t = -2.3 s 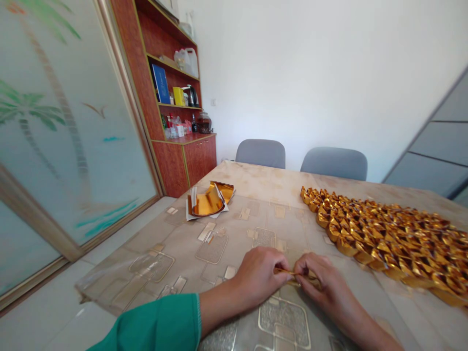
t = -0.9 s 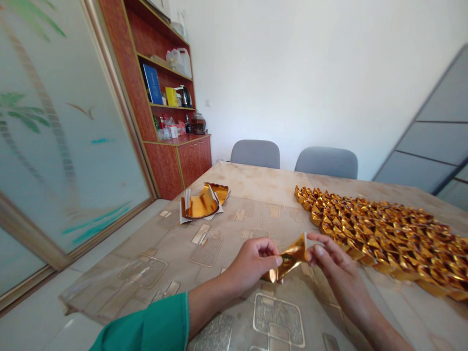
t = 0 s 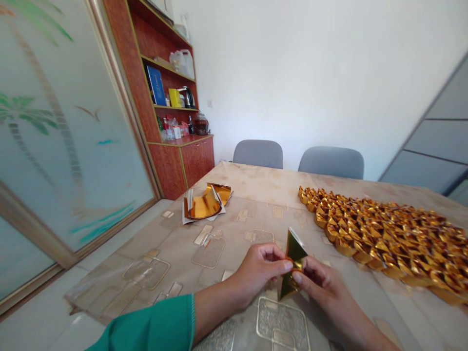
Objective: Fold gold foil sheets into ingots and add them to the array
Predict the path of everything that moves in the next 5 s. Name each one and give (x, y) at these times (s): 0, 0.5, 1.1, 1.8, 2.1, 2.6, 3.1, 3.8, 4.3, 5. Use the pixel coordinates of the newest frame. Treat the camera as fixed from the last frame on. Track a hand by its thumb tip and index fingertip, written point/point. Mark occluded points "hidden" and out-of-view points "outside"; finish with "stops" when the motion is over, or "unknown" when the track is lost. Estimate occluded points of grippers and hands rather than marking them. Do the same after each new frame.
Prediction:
partly folded gold foil sheet: (294, 264) (296, 275) (284, 271) (282, 286) (281, 289) (281, 290) (280, 290) (288, 259) (285, 251) (275, 253)
left hand: (296, 265)/(285, 266) (299, 273)/(286, 275) (289, 262)/(276, 265) (267, 291)/(281, 286) (270, 302)/(284, 293) (269, 303)/(286, 296) (275, 292)/(279, 296) (291, 255)/(288, 257) (284, 252)/(281, 246) (275, 244)/(272, 241)
right hand: (295, 272)/(298, 284) (308, 255)/(310, 284) (292, 287)/(287, 286) (293, 299)/(289, 306) (295, 305)/(289, 302) (291, 305)/(286, 300) (289, 296)/(286, 304) (308, 258)/(298, 258) (292, 251)/(297, 265) (295, 260)/(289, 239)

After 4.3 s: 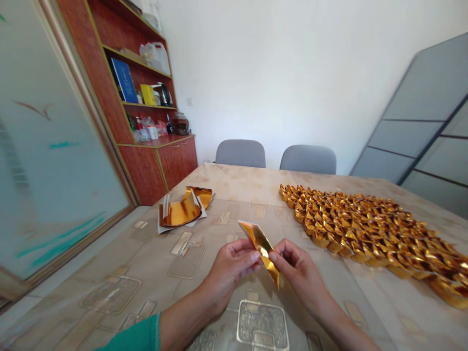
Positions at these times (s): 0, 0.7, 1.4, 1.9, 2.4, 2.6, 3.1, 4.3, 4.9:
partly folded gold foil sheet: (264, 252) (255, 254) (261, 265) (259, 253) (258, 262) (259, 256) stops
left hand: (262, 252)/(260, 246) (254, 245)/(252, 242) (263, 259)/(261, 257) (266, 260)/(263, 258) (260, 253)/(255, 250) (263, 257)/(259, 256) (265, 259)/(262, 254) (267, 257)/(268, 261) (263, 259)/(261, 263)
right hand: (270, 251)/(276, 264) (273, 259)/(268, 238) (265, 280)/(260, 281) (266, 274)/(267, 278) (264, 285)/(257, 270) (263, 279)/(264, 278) (267, 273)/(267, 275) (265, 265)/(271, 275) (261, 273)/(269, 273)

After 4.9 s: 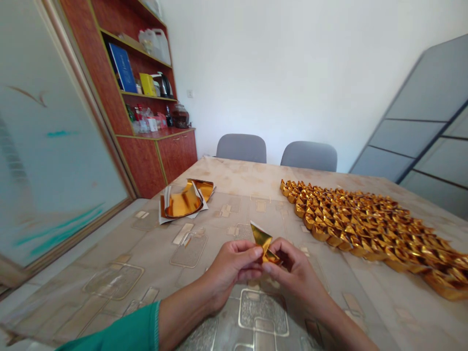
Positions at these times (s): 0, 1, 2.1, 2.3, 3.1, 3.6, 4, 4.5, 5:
partly folded gold foil sheet: (265, 247) (264, 246) (262, 245) (262, 247) (263, 245) (266, 262) (262, 257) (269, 260) (267, 262)
left hand: (267, 250)/(264, 254) (270, 251)/(267, 252) (267, 253)/(261, 249) (267, 251)/(254, 247) (260, 248)/(262, 250) (268, 251)/(262, 251) (263, 246)/(255, 246) (266, 247)/(265, 246) (265, 247)/(263, 253)
right hand: (264, 264)/(272, 264) (268, 255)/(273, 257) (267, 255)/(275, 271) (267, 253)/(274, 270) (280, 241)/(275, 257) (266, 252)/(272, 264) (277, 242)/(267, 251) (271, 247)/(272, 258) (268, 251)/(273, 263)

